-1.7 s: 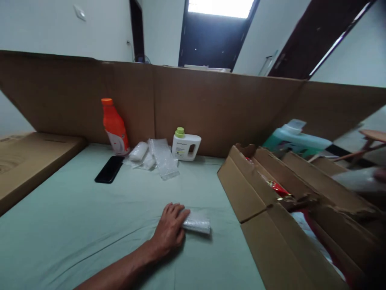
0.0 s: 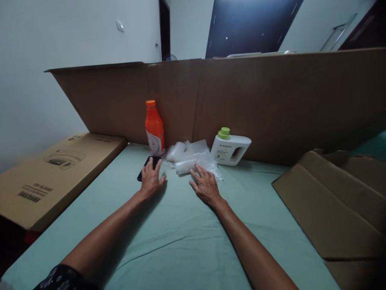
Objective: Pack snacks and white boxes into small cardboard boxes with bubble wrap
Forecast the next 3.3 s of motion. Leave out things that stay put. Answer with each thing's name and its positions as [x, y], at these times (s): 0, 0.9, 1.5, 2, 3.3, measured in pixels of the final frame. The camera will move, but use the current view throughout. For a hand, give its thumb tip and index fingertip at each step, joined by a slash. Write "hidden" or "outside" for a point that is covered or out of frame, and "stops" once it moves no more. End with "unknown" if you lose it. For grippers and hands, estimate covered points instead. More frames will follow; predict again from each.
clear bubble wrap sheet: [197, 165] [199, 165] [194, 168] [195, 175] [193, 168]
left hand: [164, 176]/[161, 161] [184, 179]/[183, 166] [175, 208]/[179, 190] [171, 230]/[171, 212] [168, 227]/[170, 212]
right hand: [191, 181]/[190, 170] [193, 180]/[192, 170] [200, 177]/[196, 173] [199, 189]/[193, 172] [187, 175]/[186, 165]

